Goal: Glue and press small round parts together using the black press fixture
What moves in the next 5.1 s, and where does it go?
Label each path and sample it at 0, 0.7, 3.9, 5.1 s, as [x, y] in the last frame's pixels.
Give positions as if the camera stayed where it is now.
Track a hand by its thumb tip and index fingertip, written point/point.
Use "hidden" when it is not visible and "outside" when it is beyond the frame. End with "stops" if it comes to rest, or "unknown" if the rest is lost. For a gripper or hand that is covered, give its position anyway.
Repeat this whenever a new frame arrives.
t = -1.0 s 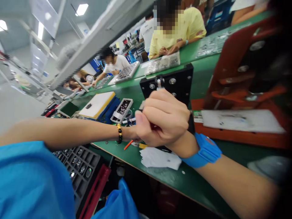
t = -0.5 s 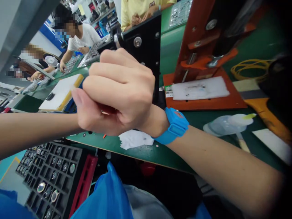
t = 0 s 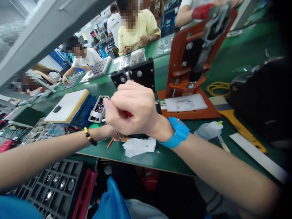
red-handled lever of the black press: [127, 113] [121, 58] stops
right hand: [104, 100]/[123, 118] [158, 126]/[159, 128] [143, 131]/[153, 127] [138, 127]/[149, 124]

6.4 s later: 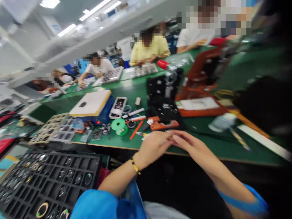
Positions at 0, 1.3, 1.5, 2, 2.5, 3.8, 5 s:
round rose-gold watch case: hidden [167, 135] [169, 135] [167, 135] [167, 137] [164, 136] [158, 138]
left hand: [173, 144]/[175, 138] [167, 139]/[170, 133] [168, 140]/[172, 132] [169, 140]/[166, 132] [169, 141]/[166, 133] [166, 141]/[163, 132] [159, 136]/[154, 127]

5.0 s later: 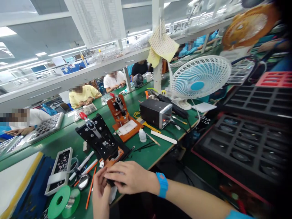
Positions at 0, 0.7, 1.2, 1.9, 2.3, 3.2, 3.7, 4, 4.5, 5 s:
round rose-gold watch case: [110, 181] [114, 180] [116, 179] [116, 177] stops
left hand: [111, 178]/[105, 169] [116, 180]/[111, 173] [118, 181]/[115, 175] [118, 178]/[115, 172] [117, 177]/[114, 170] stops
right hand: [115, 185]/[106, 177] [117, 189]/[108, 180] [119, 189]/[109, 179] [119, 185]/[108, 174] [116, 185]/[106, 173] [121, 182]/[113, 169] [121, 180]/[111, 174] [122, 181]/[111, 176] stops

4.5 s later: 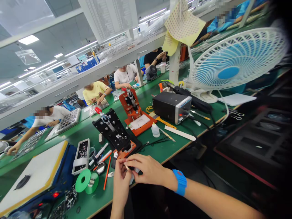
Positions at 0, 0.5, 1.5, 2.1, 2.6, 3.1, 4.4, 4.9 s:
right hand: [134, 172]/[125, 166] [133, 172]/[126, 166] [129, 175]/[123, 165] [130, 177]/[125, 167] [131, 177]/[125, 168] [133, 174]/[126, 167] [131, 175]/[127, 168] [130, 175]/[126, 169]

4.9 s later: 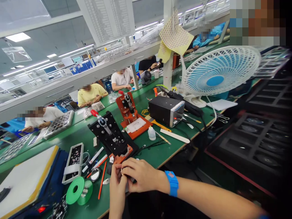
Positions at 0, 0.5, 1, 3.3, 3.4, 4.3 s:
round rose-gold watch case: [124, 173] [124, 172] [124, 171] hidden [118, 173] [121, 169]
left hand: [125, 171]/[123, 168] [127, 177]/[124, 169] [128, 178]/[124, 168] unknown
right hand: [127, 181]/[122, 174] [127, 176]/[120, 175] [125, 174]/[122, 173] unknown

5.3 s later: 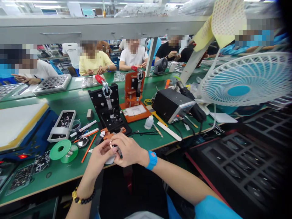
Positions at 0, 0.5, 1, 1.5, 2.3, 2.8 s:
left hand: [117, 148]/[115, 141] [116, 148]/[115, 140] [115, 147]/[116, 141] [116, 149]/[118, 143] [118, 150]/[120, 144] [118, 151]/[120, 145]
right hand: [118, 154]/[112, 147] [118, 153]/[111, 147] [113, 154]/[109, 144] [113, 156]/[111, 147] [115, 155]/[113, 148] [115, 156]/[114, 148]

